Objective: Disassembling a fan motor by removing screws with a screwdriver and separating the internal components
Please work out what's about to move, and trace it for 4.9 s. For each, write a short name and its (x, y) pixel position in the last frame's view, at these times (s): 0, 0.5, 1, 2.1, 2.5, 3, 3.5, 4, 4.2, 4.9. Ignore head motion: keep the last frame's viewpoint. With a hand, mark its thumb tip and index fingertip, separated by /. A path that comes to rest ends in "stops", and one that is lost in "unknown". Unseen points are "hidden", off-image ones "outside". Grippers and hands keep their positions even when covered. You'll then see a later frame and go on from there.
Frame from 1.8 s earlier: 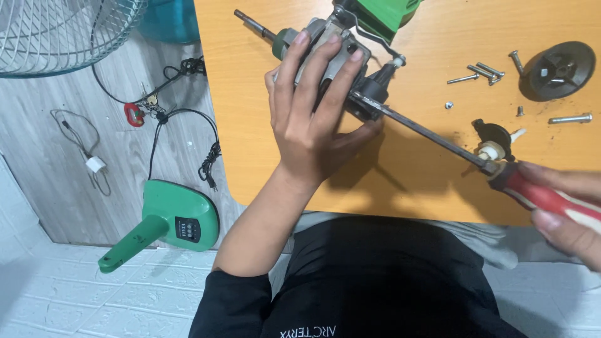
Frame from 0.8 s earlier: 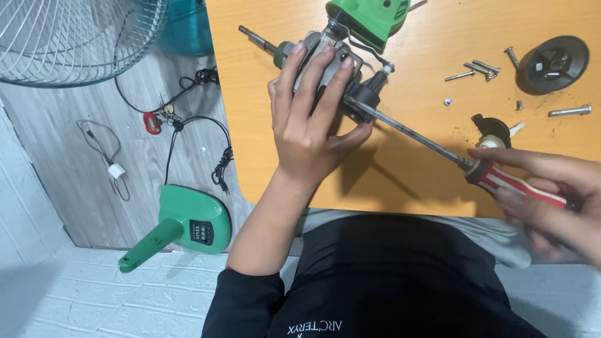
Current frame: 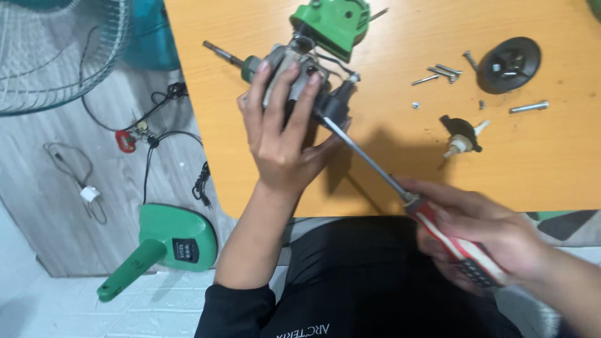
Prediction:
fan motor with black gearbox and green bracket: (296, 79) (296, 83) (298, 89) (315, 106) (311, 106) (308, 106) (308, 106) (308, 106) (308, 106) (314, 110)
screwdriver with red and white handle: (409, 199) (408, 204) (587, 179) outside stops
white gear shaft with black cover: (462, 139) (462, 139) (462, 139) (462, 139) (464, 138) (443, 181) (430, 229) (428, 221) (427, 220) (420, 190)
left hand: (352, 136)/(314, 79) (348, 118)/(320, 86) (355, 119)/(321, 90) (336, 146)/(330, 123) (335, 139)/(325, 113) (382, 177)/(375, 156) (412, 229)/(432, 229) (407, 229)/(425, 226) (406, 227)/(422, 224) (340, 164)/(329, 77)
right hand: (435, 219)/(398, 179) (441, 229)/(401, 185) (578, 201)/outside (440, 169)/(478, 124) (444, 160)/(470, 126) (442, 218)/(458, 173) (427, 230)/(432, 224) (438, 256)/(420, 193) (420, 243)/(406, 203) (424, 204)/(425, 186)

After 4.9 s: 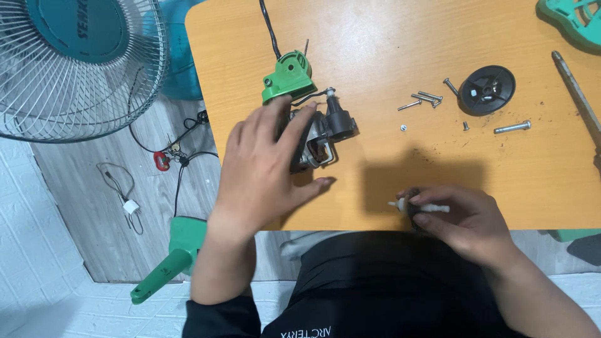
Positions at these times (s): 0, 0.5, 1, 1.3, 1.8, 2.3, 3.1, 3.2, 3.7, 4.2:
fan motor with black gearbox and green bracket: (305, 136) (309, 138) (315, 138) (303, 137) (303, 137) (290, 147) (268, 129) (260, 130) (221, 91) (289, 133)
white gear shaft with black cover: (413, 207) (432, 198) (426, 194) (425, 195) (427, 193) (423, 190) (378, 200) (358, 195) (380, 233) (356, 269)
left hand: (329, 182)/(314, 109) (328, 180)/(313, 84) (321, 189)/(346, 75) (324, 179)/(288, 80) (319, 177)/(296, 96) (308, 185)/(275, 112) (301, 173)/(250, 118) (308, 167)/(251, 116) (326, 190)/(18, 80) (273, 200)/(118, 96)
right hand: (419, 221)/(418, 204) (433, 206)/(441, 183) (427, 205)/(435, 188) (426, 208)/(435, 189) (425, 201)/(426, 181) (420, 201)/(419, 180) (384, 231)/(403, 177) (363, 233)/(380, 170) (345, 247)/(473, 222) (338, 308)/(412, 264)

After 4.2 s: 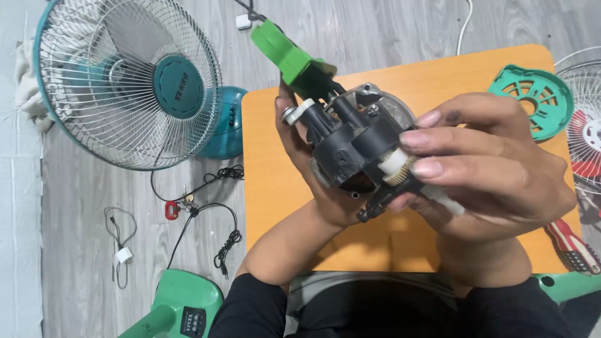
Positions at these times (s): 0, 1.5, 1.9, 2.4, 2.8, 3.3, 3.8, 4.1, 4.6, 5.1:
fan motor with black gearbox and green bracket: (355, 136) (369, 152) (371, 146) (366, 148) (361, 143) (363, 148) (346, 164) (349, 163) (344, 149) (345, 149)
white gear shaft with black cover: (402, 176) (400, 190) (398, 184) (398, 182) (391, 175) (397, 181) (389, 203) (390, 205) (367, 182) (377, 183)
left hand: (352, 160)/(284, 106) (364, 207)/(352, 83) (359, 187)/(353, 81) (357, 187)/(349, 80) (348, 178)/(347, 78) (351, 187)/(355, 77) (346, 216)/(341, 96) (352, 212)/(338, 102) (336, 186)/(336, 76) (351, 186)/(327, 90)
right hand: (392, 202)/(427, 166) (419, 172)/(418, 175) (399, 180)/(427, 166) (412, 186)/(437, 174) (402, 170)/(416, 170) (396, 195)/(427, 172) (405, 211)/(418, 197) (396, 213)/(418, 201) (384, 171)/(392, 173) (402, 171)/(406, 167)

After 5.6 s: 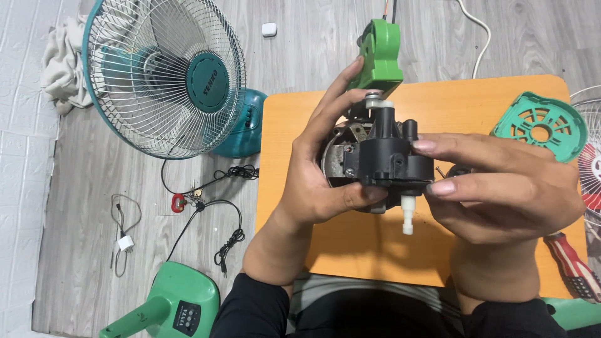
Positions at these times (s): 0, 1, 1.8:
fan motor with black gearbox and green bracket: (374, 150) (375, 150) (362, 152)
white gear shaft with black cover: (405, 190) (411, 187) (392, 189)
left hand: (378, 191)/(370, 95) (377, 189)/(367, 97) (381, 190)/(376, 114)
right hand: (430, 181)/(445, 183) (426, 185)/(443, 170) (394, 186)/(382, 161)

